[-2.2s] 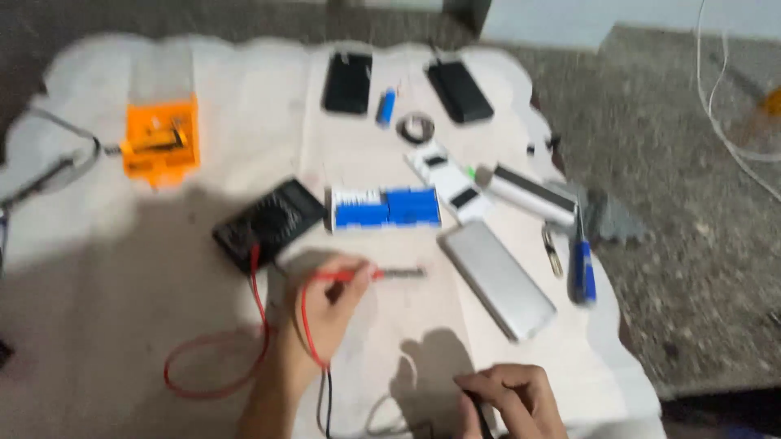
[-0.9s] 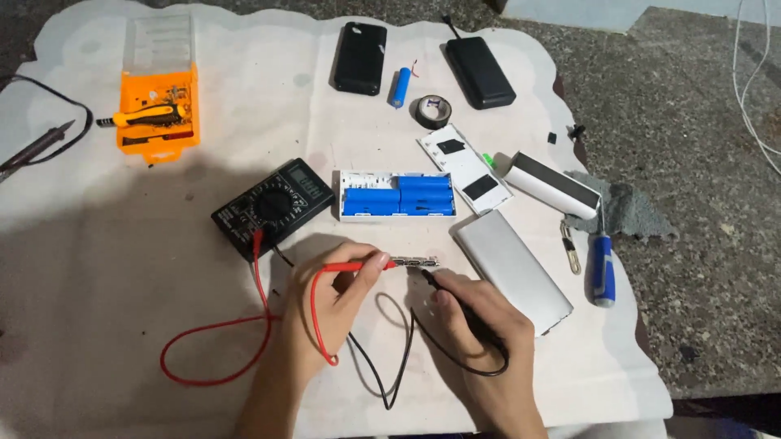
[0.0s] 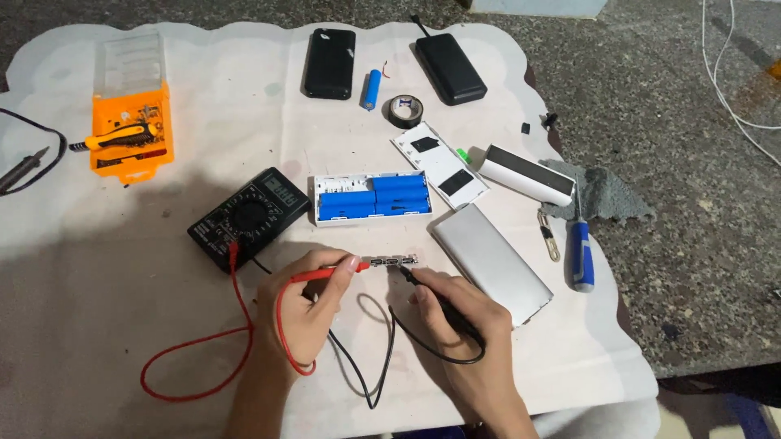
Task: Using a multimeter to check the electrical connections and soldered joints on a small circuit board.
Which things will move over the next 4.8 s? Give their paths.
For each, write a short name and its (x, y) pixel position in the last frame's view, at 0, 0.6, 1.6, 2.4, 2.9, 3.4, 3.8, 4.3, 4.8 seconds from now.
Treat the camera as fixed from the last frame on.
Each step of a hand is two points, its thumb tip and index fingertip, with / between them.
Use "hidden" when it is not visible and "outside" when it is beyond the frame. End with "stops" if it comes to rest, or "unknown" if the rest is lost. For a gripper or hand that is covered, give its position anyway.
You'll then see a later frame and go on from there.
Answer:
red multimeter probe: (332, 272) (332, 265) (336, 268) (336, 267) (360, 292) (376, 288) stops
black multimeter probe: (439, 301) (447, 299) (426, 289) (421, 280) (420, 280) (420, 276) (422, 280) (434, 288) (436, 299)
small circuit board: (393, 260) (382, 243) (388, 252) (389, 252) (388, 253) (391, 248) (390, 251) stops
left hand: (351, 263)/(354, 268) (349, 261)/(354, 260) (357, 263)/(361, 262) (356, 261)/(361, 259) (379, 287)/(369, 262) (392, 288)/(385, 263) (389, 292)/(392, 263) stops
right hand: (421, 293)/(410, 277) (427, 292)/(418, 272) (417, 290)/(410, 257) (425, 305)/(414, 255) (420, 302)/(413, 255) (417, 293)/(415, 255) (418, 294)/(414, 255) (426, 288)/(418, 262) (429, 296)/(422, 272)

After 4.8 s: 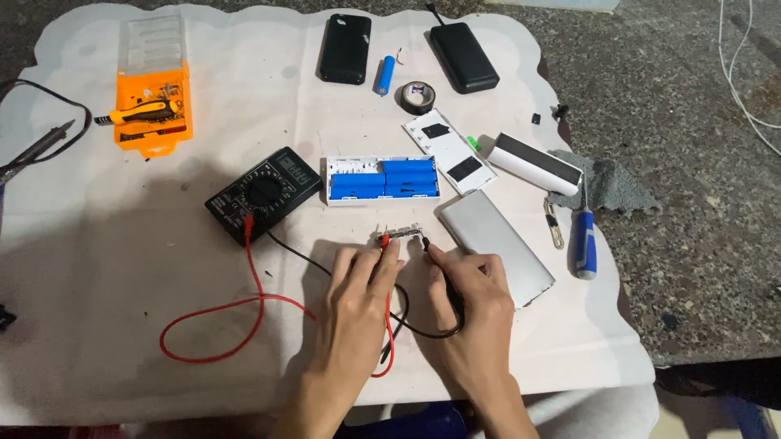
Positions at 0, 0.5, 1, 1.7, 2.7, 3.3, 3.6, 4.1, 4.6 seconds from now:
black multimeter probe: (443, 274) (440, 272) (425, 265) stops
left hand: (394, 269)/(400, 238) (382, 268)/(392, 228) (386, 265)/(390, 224) (390, 261)/(392, 230) (387, 260)/(384, 227) stops
right hand: (436, 271)/(430, 249) (434, 272)/(426, 248) (420, 284)/(420, 238) (425, 275)/(419, 240) (436, 287)/(424, 239) (436, 284)/(422, 240) (429, 268)/(424, 233) stops

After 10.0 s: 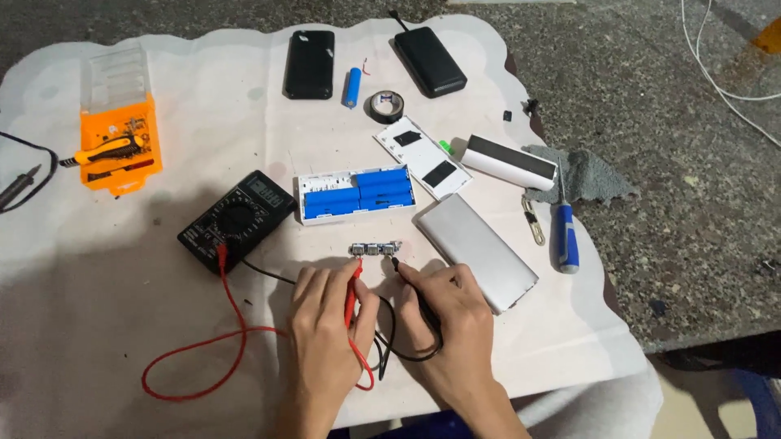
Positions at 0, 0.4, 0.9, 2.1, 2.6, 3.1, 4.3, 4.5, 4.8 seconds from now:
red multimeter probe: (353, 291) (352, 291) (345, 292) (338, 298) (331, 294) (335, 290) (331, 267) (327, 259) (341, 269)
left hand: (354, 277)/(359, 261) (356, 277)/(361, 258) (349, 276)/(354, 263) (344, 279)/(347, 264) (341, 281)/(342, 266) (343, 276)/(346, 262) (345, 266)/(338, 284) (339, 257)/(345, 265) (350, 264)/(353, 272)

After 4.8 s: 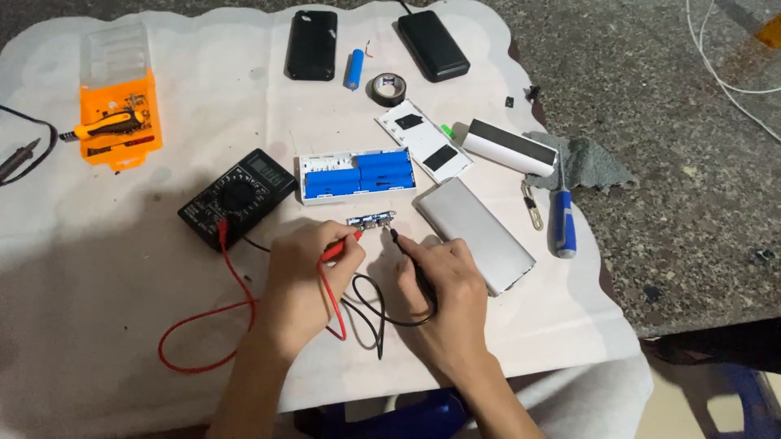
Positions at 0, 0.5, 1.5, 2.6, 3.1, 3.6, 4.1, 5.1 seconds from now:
red multimeter probe: (339, 246) (323, 252) (320, 249) (317, 262) stops
left hand: (348, 242)/(351, 250) (334, 242)/(341, 241) (335, 240)/(342, 237) (331, 249)/(339, 243) stops

